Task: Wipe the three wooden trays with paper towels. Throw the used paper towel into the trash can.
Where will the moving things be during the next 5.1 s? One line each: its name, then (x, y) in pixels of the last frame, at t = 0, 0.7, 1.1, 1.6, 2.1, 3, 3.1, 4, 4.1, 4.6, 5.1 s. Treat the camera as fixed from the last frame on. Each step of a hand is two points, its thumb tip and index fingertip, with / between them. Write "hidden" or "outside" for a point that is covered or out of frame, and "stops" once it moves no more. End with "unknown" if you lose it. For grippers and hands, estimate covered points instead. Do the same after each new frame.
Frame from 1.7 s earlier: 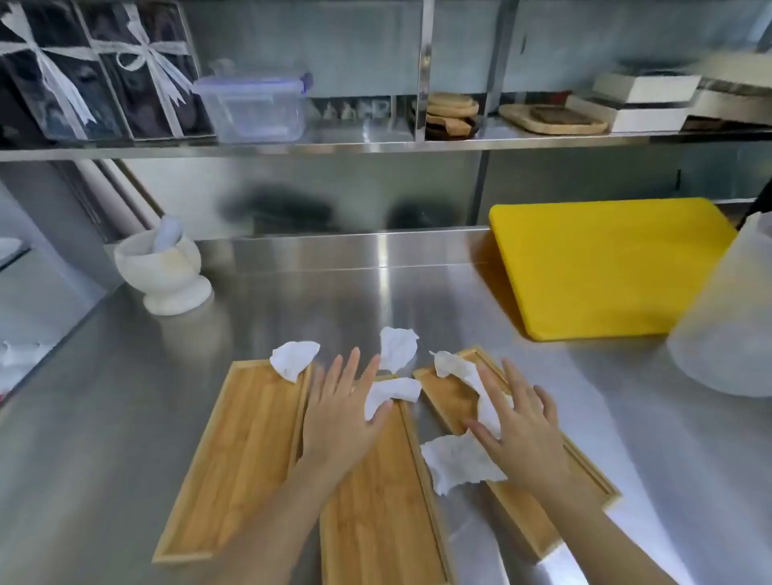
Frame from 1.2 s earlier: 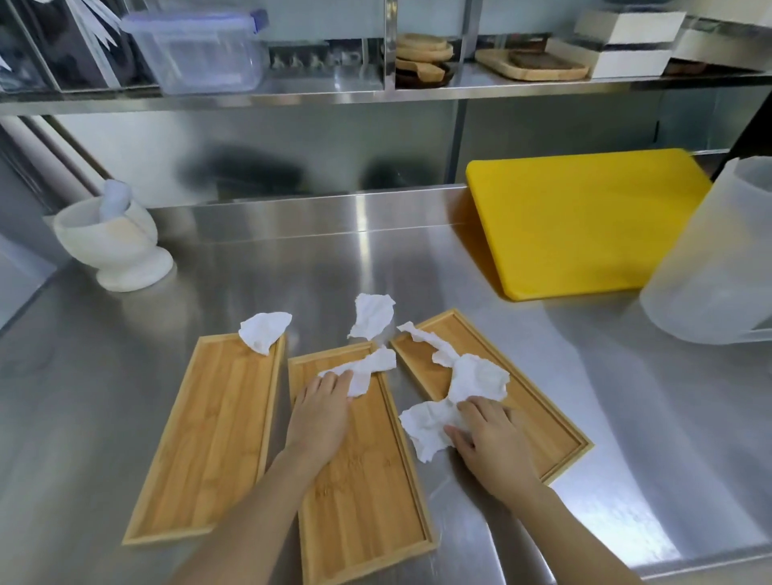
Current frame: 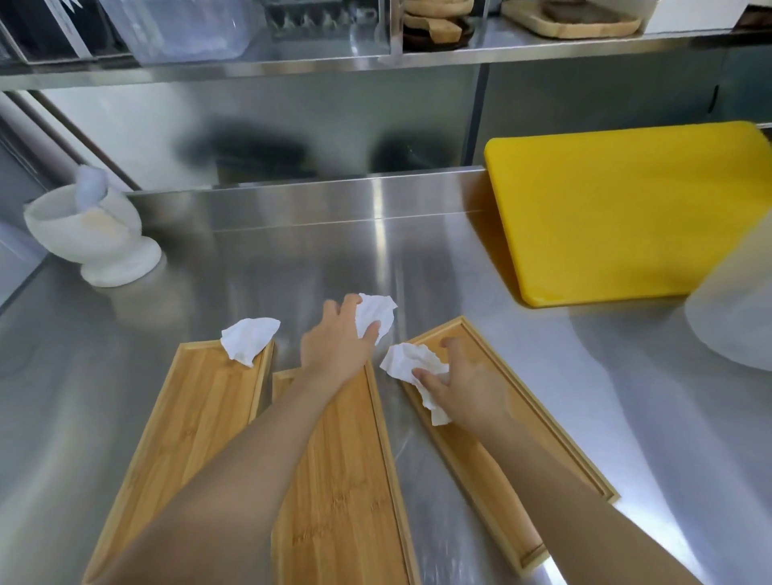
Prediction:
white paper towel piece: (249, 339) (249, 339) (260, 335) (262, 349) (322, 379) outside outside outside outside outside outside
white paper towel piece: (375, 315) (325, 318) hidden hidden hidden hidden hidden hidden hidden hidden hidden
white paper towel piece: (414, 368) (420, 329) (352, 336) (354, 343) (405, 417) outside outside outside outside outside outside
left hand: (372, 318)/(356, 299) (322, 313)/(322, 323) (248, 339)/(243, 309) (249, 355)/(267, 347) (301, 387)/(320, 378) outside outside outside outside outside outside
right hand: (418, 362)/(441, 338) (431, 331)/(436, 331) (390, 320)/(381, 319) (387, 315)/(377, 322) (433, 353)/(422, 358) outside outside outside outside outside outside

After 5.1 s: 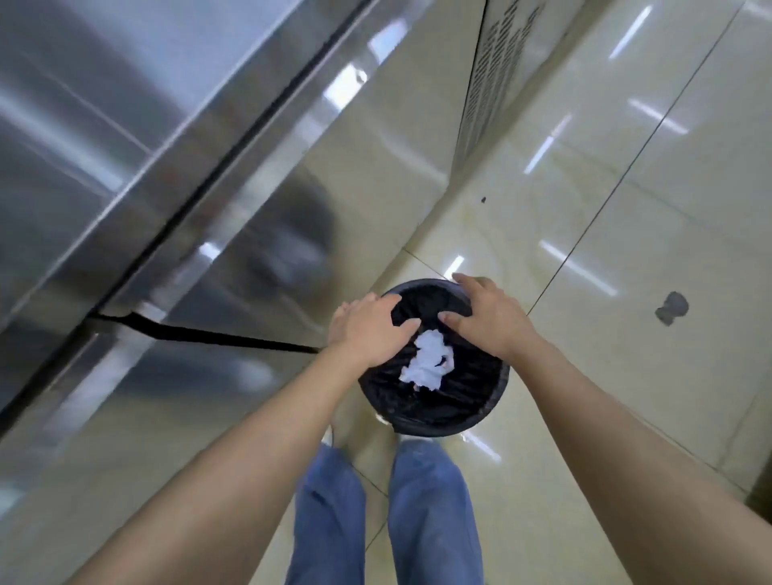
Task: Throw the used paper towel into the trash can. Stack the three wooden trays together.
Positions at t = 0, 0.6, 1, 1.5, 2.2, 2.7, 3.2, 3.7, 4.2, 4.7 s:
left hand: (418, 314)/(400, 295) outside outside outside outside outside outside outside outside outside
right hand: (441, 308)/(455, 266) outside outside outside outside outside outside outside outside outside

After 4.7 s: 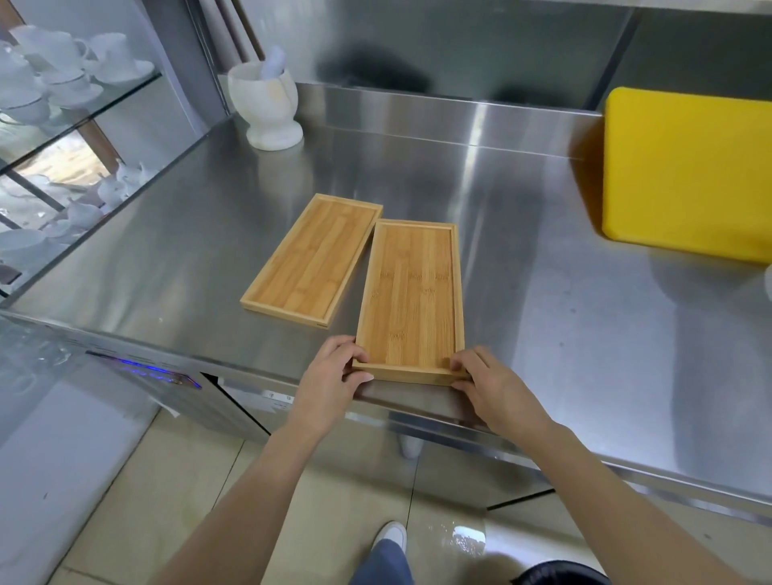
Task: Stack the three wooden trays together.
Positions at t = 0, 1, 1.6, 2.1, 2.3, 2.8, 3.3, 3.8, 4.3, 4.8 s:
bamboo tray: (411, 297) (404, 358) stops
bamboo tray: (315, 258) (318, 254) (302, 231) (404, 269) (416, 285) stops
left hand: (370, 372)/(367, 362) (283, 277)/(250, 272) (247, 249)/(249, 276) (354, 293)/(351, 317) (367, 307)/(361, 325) (393, 355)/(383, 324) (382, 366)/(368, 354) (383, 369)/(372, 356) (374, 373)/(371, 356) (372, 371)/(370, 351)
right hand: (456, 376)/(452, 366) (283, 274)/(311, 279) (334, 242)/(338, 251) (448, 294)/(456, 312) (461, 313)/(469, 327) (435, 348)/(453, 322) (449, 374)/(453, 365) (451, 378)/(453, 361) stops

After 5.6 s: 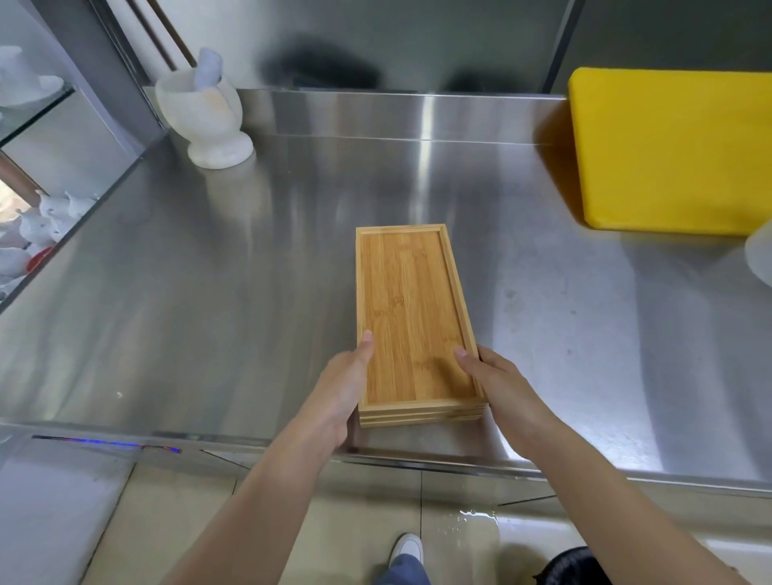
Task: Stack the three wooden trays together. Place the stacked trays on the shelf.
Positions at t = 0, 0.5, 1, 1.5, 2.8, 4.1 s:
bamboo tray: (421, 415) (431, 424) (437, 425) (456, 322) outside outside
bamboo tray: (421, 422) (432, 433) (435, 434) (454, 338) outside outside
bamboo tray: (411, 314) (418, 322) (422, 324) (444, 239) outside outside
left hand: (371, 323)/(364, 347) (374, 347)/(381, 365) (379, 355)/(387, 367) (393, 258)/(403, 279) outside outside
right hand: (453, 344)/(445, 340) (469, 358)/(450, 355) (478, 364)/(461, 353) (501, 271)/(484, 265) outside outside

